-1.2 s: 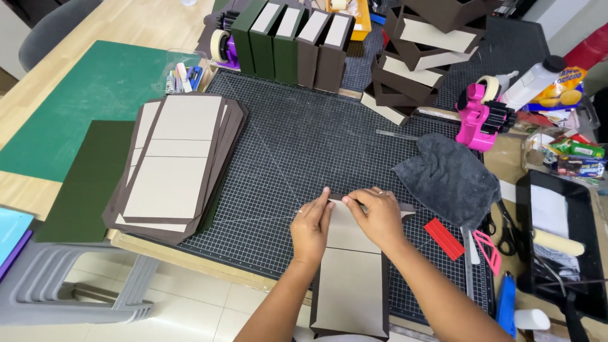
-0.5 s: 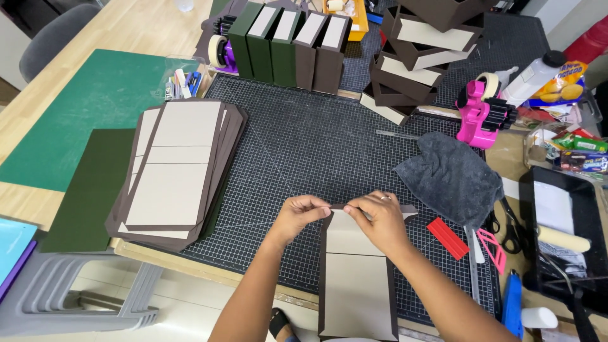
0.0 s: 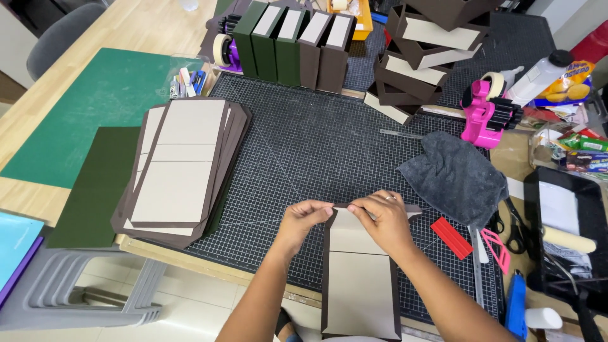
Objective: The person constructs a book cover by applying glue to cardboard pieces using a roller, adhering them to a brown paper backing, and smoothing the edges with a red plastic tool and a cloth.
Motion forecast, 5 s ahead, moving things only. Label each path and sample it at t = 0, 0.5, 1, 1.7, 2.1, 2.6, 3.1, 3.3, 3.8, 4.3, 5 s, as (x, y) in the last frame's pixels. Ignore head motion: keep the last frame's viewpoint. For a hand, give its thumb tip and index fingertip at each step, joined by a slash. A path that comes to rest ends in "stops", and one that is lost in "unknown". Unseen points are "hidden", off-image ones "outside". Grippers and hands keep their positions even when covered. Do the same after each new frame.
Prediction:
brown paper and cardboard book cover: (361, 266) (362, 266) (361, 267) (363, 266) (372, 262) (376, 249) (386, 246) stops
glue roller with black handle: (570, 276) (570, 276) (570, 276) (570, 276) (570, 276) (570, 276) (574, 275) (580, 274) (577, 249) (591, 261) (594, 276)
left hand: (335, 211)/(335, 204) (332, 210)/(334, 205) (332, 211)/(333, 205) (339, 212)/(337, 200) (372, 193)/(369, 195) (396, 191)/(386, 184) (401, 207)/(393, 195) (399, 209)/(390, 196) (395, 210)/(387, 197) (395, 211)/(389, 199) (399, 209)/(393, 195)
right hand: (352, 207)/(351, 207) (351, 206)/(350, 207) (351, 207)/(350, 208) (352, 208)/(351, 207) (384, 222)/(383, 197) (478, 226)/(510, 206) (570, 309)/(588, 288) (583, 302)/(592, 284) (585, 274)/(586, 254) outside/(607, 269) outside

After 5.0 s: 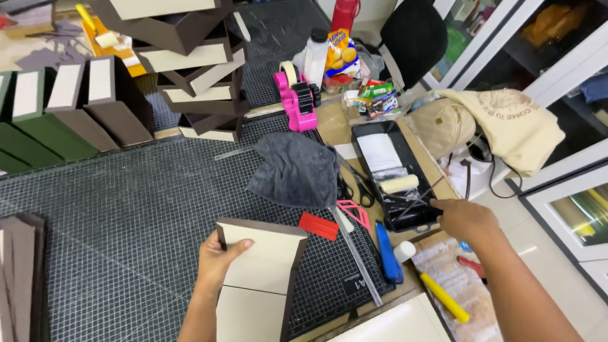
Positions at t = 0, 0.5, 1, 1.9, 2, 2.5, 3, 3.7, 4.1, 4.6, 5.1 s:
brown paper and cardboard book cover: (257, 287) (228, 282) (191, 304) (165, 317) (160, 317) (151, 329) (144, 335) (149, 334) (147, 337) (146, 337) (163, 319)
glue roller with black handle: (416, 201) (344, 215) (291, 252) (291, 267) (305, 270) (304, 262) (306, 263) (271, 280) (271, 279) (253, 283) (415, 208)
left hand: (250, 242)/(241, 229) (231, 234)/(210, 242) (227, 249)/(213, 238) (197, 266)/(175, 264) (187, 267)/(158, 269) (183, 278)/(163, 276) (178, 282)/(162, 277) (198, 284)/(184, 270) (202, 288)/(189, 271) (209, 284)/(190, 266) (211, 281)/(188, 270)
right hand: (448, 216)/(432, 201) (402, 247)/(387, 220) (351, 261)/(330, 243) (353, 270)/(331, 251) (366, 276)/(345, 254) (367, 269)/(345, 248) (370, 271)/(349, 249) (338, 281)/(317, 259) (340, 281)/(318, 258) (327, 284)/(305, 266) (438, 250)/(441, 223)

